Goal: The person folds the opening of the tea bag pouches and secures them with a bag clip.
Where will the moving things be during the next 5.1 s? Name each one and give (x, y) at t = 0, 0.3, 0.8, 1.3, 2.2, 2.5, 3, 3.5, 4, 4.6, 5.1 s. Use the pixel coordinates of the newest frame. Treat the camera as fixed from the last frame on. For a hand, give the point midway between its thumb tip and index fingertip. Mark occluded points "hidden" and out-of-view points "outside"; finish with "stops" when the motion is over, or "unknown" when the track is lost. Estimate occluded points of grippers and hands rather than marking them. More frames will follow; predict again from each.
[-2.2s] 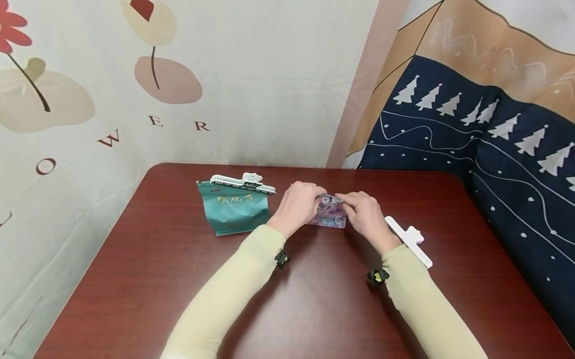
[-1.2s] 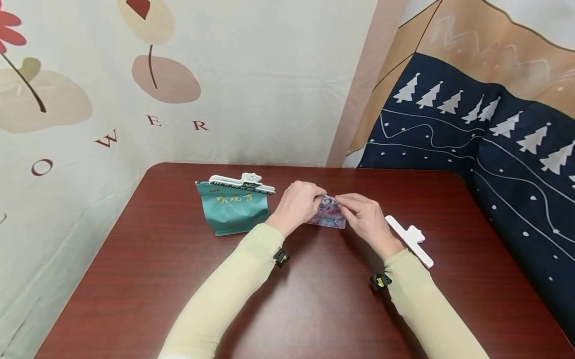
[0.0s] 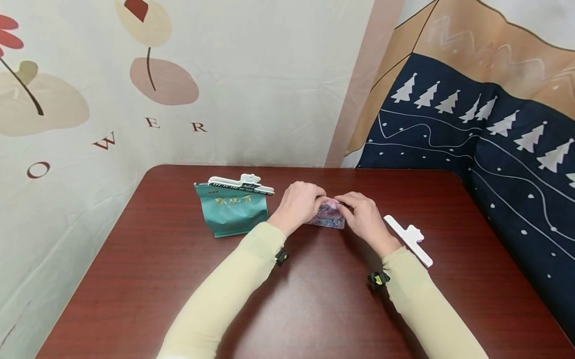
right hand: (327, 202) (327, 202) (326, 201) (326, 202) (331, 203) (332, 203) (333, 203) (334, 204) (343, 208) (360, 213) (377, 215)

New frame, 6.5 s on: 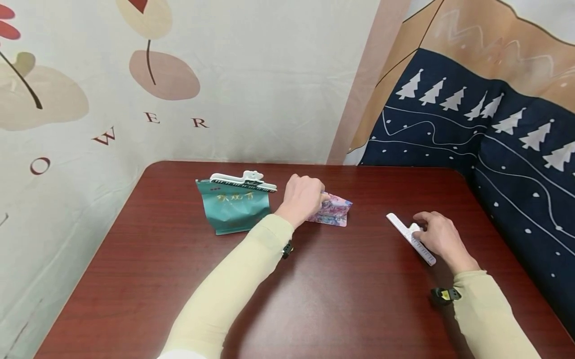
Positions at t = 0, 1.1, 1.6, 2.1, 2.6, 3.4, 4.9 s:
pale lavender bag clip: (411, 237) (411, 238) (406, 236) (401, 230) (394, 222) (382, 210) (366, 205)
right hand: (409, 227) (412, 235) (404, 234) (397, 225) (390, 216) (381, 210) (364, 201)

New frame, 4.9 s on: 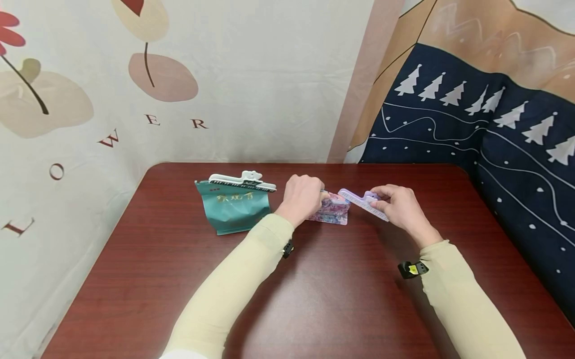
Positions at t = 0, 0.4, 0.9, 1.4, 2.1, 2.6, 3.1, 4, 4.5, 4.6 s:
pale lavender bag clip: (364, 203) (364, 203) (363, 204) (362, 203) (359, 203) (356, 203) (355, 203) (349, 201) stops
right hand: (364, 199) (364, 198) (364, 198) (363, 197) (359, 197) (357, 198) (355, 197) (351, 196) stops

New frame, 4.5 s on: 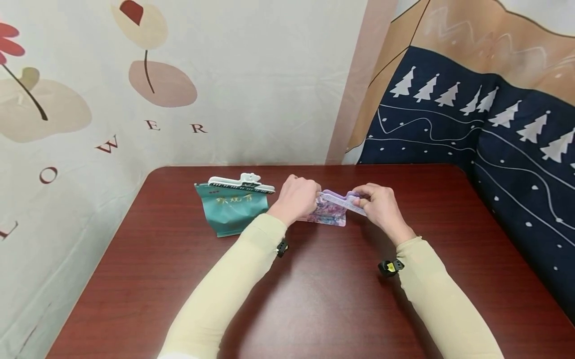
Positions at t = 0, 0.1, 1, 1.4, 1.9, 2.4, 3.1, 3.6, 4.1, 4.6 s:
pale lavender bag clip: (345, 202) (345, 202) (342, 201) (339, 201) (336, 199) (333, 198) stops
right hand: (346, 196) (345, 196) (343, 196) (341, 196) (337, 193) stops

